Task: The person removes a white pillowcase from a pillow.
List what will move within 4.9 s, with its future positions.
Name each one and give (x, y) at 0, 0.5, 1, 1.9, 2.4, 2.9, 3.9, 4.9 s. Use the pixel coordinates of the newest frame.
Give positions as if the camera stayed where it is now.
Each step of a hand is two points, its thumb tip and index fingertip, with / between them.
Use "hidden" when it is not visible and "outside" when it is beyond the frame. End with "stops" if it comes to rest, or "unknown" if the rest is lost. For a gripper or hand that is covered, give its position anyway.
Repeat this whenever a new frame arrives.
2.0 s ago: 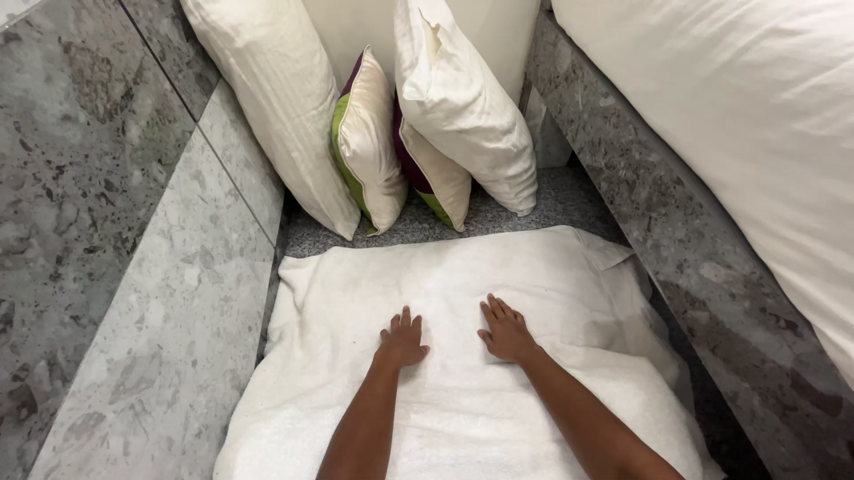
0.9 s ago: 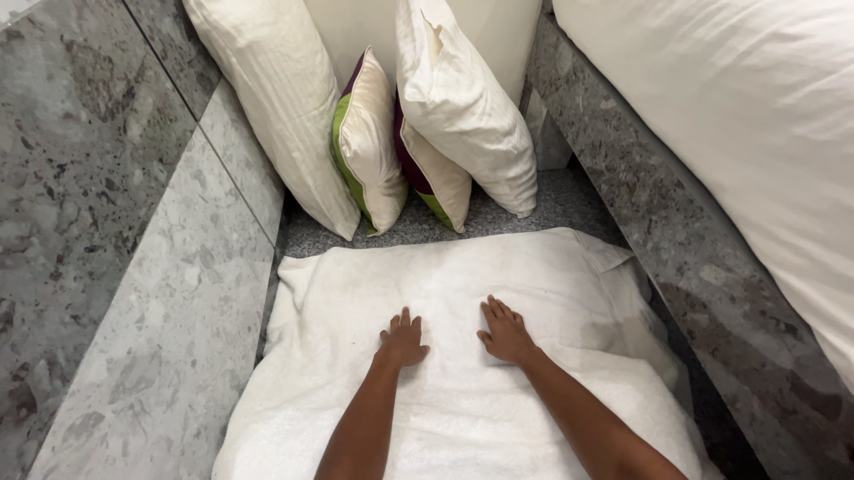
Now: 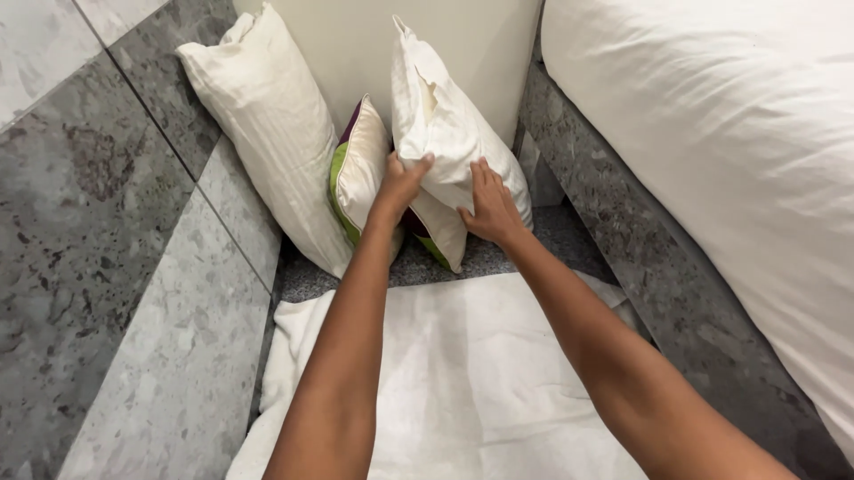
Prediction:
white striped pillowcase: (456, 136) (456, 127) (479, 145) (464, 233) (468, 231) (456, 257) (476, 344) (465, 326)
cream pillow: (451, 131) (451, 121) (475, 141) (458, 237) (462, 235) (449, 260) (466, 347) (452, 330)
left hand: (434, 157)/(403, 147) (449, 128)/(399, 120) (460, 168)/(444, 156) (437, 321)/(427, 299) (425, 254)/(406, 242) (385, 261)/(377, 246) (357, 331)/(343, 335) (360, 371)/(360, 375)
right hand: (460, 211)/(475, 160) (465, 196)/(479, 149) (490, 214)/(504, 205) (516, 256)/(481, 267) (497, 264)/(480, 275) (498, 284)/(482, 279) (424, 411)/(445, 449) (353, 357)/(353, 330)

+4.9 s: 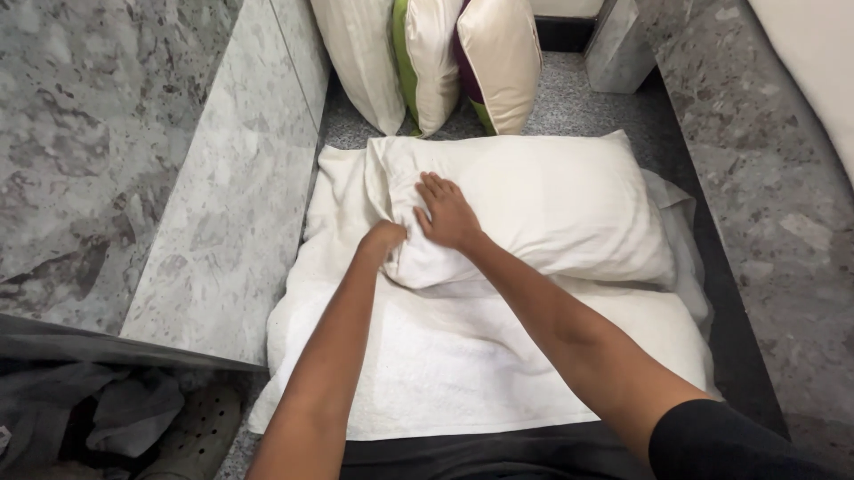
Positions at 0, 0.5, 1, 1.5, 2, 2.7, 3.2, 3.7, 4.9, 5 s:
left hand: (406, 234)/(403, 239) (383, 235)/(381, 242) (389, 249)/(387, 251) (389, 233)/(390, 230) (387, 225)/(391, 221) (379, 234)/(385, 232) (393, 240)/(391, 253) (384, 224)/(390, 215) (390, 228)/(396, 230) (402, 240)/(404, 252)
right hand: (417, 210)/(419, 184) (402, 236)/(389, 213) (410, 228)/(395, 227) (399, 236)/(418, 238) (397, 251)/(412, 233) (392, 232)/(409, 238) (405, 241)/(408, 230) (395, 233)/(406, 208) (402, 193)/(410, 198) (403, 190)/(411, 198)

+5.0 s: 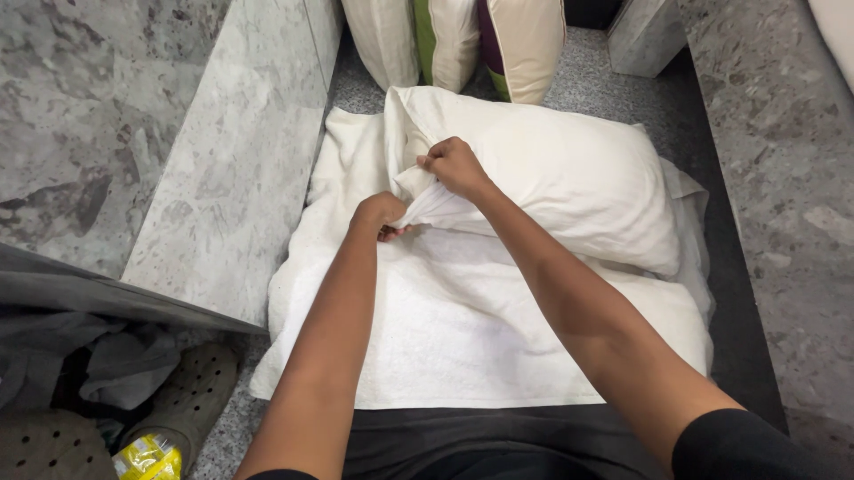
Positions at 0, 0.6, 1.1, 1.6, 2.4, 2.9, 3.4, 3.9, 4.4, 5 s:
white striped pillowcase: (539, 175) (532, 187) (527, 196) (543, 196) (550, 210) (553, 218) (557, 223) stops
cream pillow: (526, 172) (519, 185) (514, 195) (527, 196) (530, 211) (532, 219) stops
left hand: (411, 213)/(412, 226) (407, 181)/(403, 187) (410, 184)/(404, 197) (427, 180)/(411, 198) (439, 185)/(426, 197) (442, 152)/(422, 141) (439, 152)/(427, 133) (438, 152)/(425, 140) (431, 153)/(422, 143) (426, 154)/(417, 145)
right hand: (419, 160)/(426, 168) (408, 208)/(418, 219) (415, 182)/(408, 173) (412, 142)/(414, 127) (421, 135)/(432, 118) (443, 130)/(436, 120) (436, 125)/(424, 123) (476, 137)/(467, 132) (450, 157)/(447, 143) (445, 167)/(436, 147)

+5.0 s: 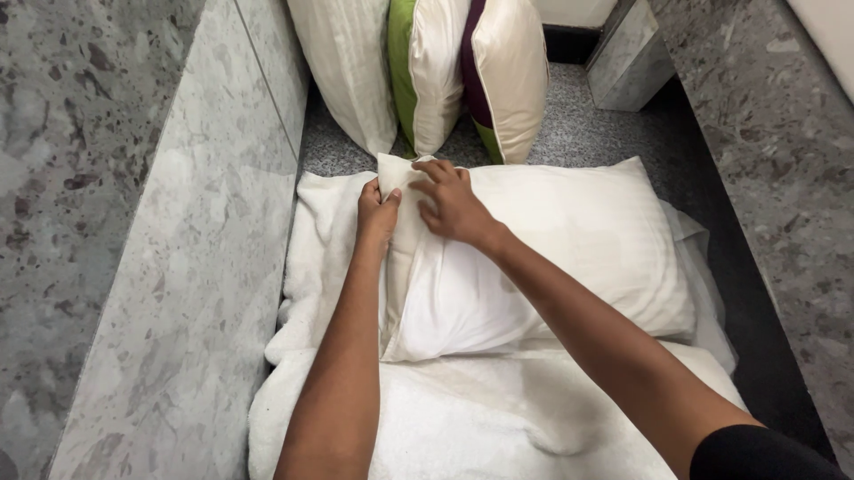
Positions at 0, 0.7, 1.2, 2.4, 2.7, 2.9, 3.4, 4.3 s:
white striped pillowcase: (547, 253) (551, 249) (545, 235) (571, 253) (580, 259) (579, 257) (593, 255) (596, 249)
cream pillow: (520, 253) (522, 249) (512, 234) (525, 230) (529, 230) (529, 232) (531, 230) (536, 231)
left hand: (400, 189)/(389, 178) (413, 204)/(397, 203) (408, 280)/(395, 286) (410, 237)/(396, 243) (411, 232)/(403, 243) (412, 231)/(405, 240) (413, 232)/(405, 241) (419, 238)/(406, 246)
right hand: (423, 209)/(411, 188) (446, 204)/(449, 199) (428, 186)/(440, 178) (474, 314)/(473, 314) (428, 280)/(431, 268) (446, 297)/(429, 255) (485, 299)/(480, 252) (490, 299)/(496, 222)

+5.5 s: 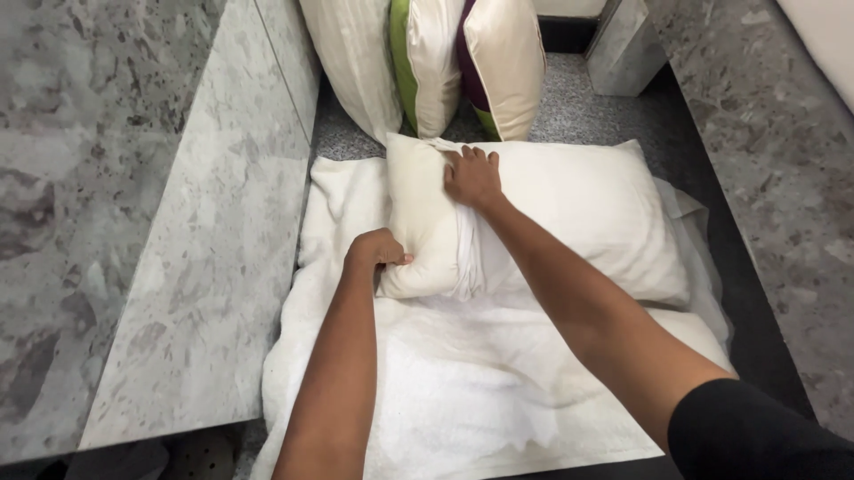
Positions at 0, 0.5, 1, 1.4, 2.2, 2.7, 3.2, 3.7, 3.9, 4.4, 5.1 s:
white striped pillowcase: (567, 223) (566, 244) (570, 249) (570, 246) (572, 247) (571, 247) (570, 250) (571, 245) (572, 245) (567, 239) (561, 225)
cream pillow: (427, 220) (417, 249) (421, 252) (425, 255) (424, 250) (422, 250) (421, 251) (419, 248) (419, 245) (417, 233) (413, 214)
left hand: (410, 261)/(387, 260) (413, 216)/(405, 213) (427, 186)/(396, 174) (422, 182)/(413, 172) (414, 178)/(408, 170) (410, 181)/(403, 170) (407, 180)/(400, 171) (404, 181)/(392, 177) (416, 195)/(400, 199) (429, 242)/(399, 249) (424, 230)/(399, 244)
right hand: (446, 170)/(449, 152) (446, 210)/(448, 184) (452, 223)/(449, 185) (434, 161)/(419, 146) (458, 167)/(432, 151) (470, 171)/(464, 166) (481, 187)/(472, 171) (454, 203)/(470, 171) (453, 193)/(469, 167) (453, 186)/(466, 164) (433, 252)/(454, 194)

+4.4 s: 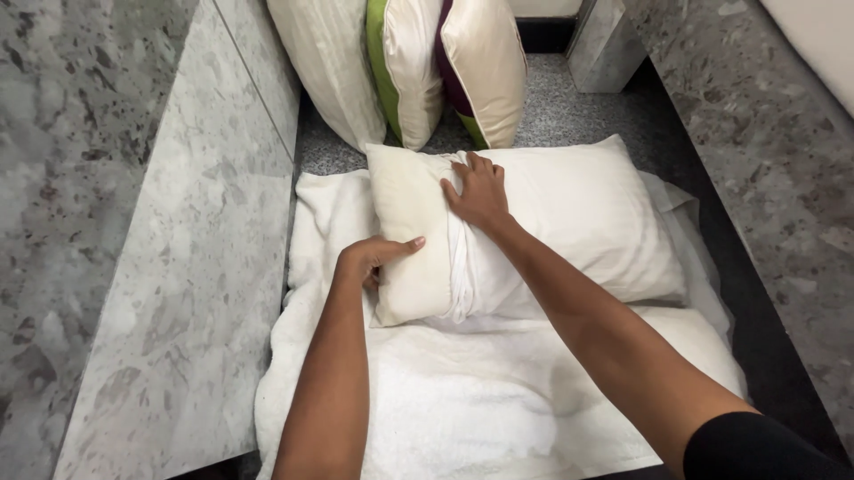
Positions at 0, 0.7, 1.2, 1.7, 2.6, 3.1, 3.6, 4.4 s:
white striped pillowcase: (560, 229) (553, 216) (553, 201) (553, 200) (561, 201) stops
cream pillow: (411, 233) (405, 215) (402, 187) (405, 183) (417, 193) (421, 196) (424, 199) (419, 212)
left hand: (423, 241)/(395, 251) (417, 230)/(394, 245) (409, 209)/(395, 227) (409, 196)/(399, 217) (408, 213)/(384, 236) (409, 221)/(390, 241) (408, 227)/(376, 238) (407, 237)/(364, 214)
right hand: (444, 184)/(455, 162) (427, 251)/(445, 192) (423, 248)/(429, 201) (440, 258)/(446, 193) (482, 257)/(478, 194) (500, 247)/(478, 190) (499, 258)/(507, 188) (451, 182)/(460, 155)

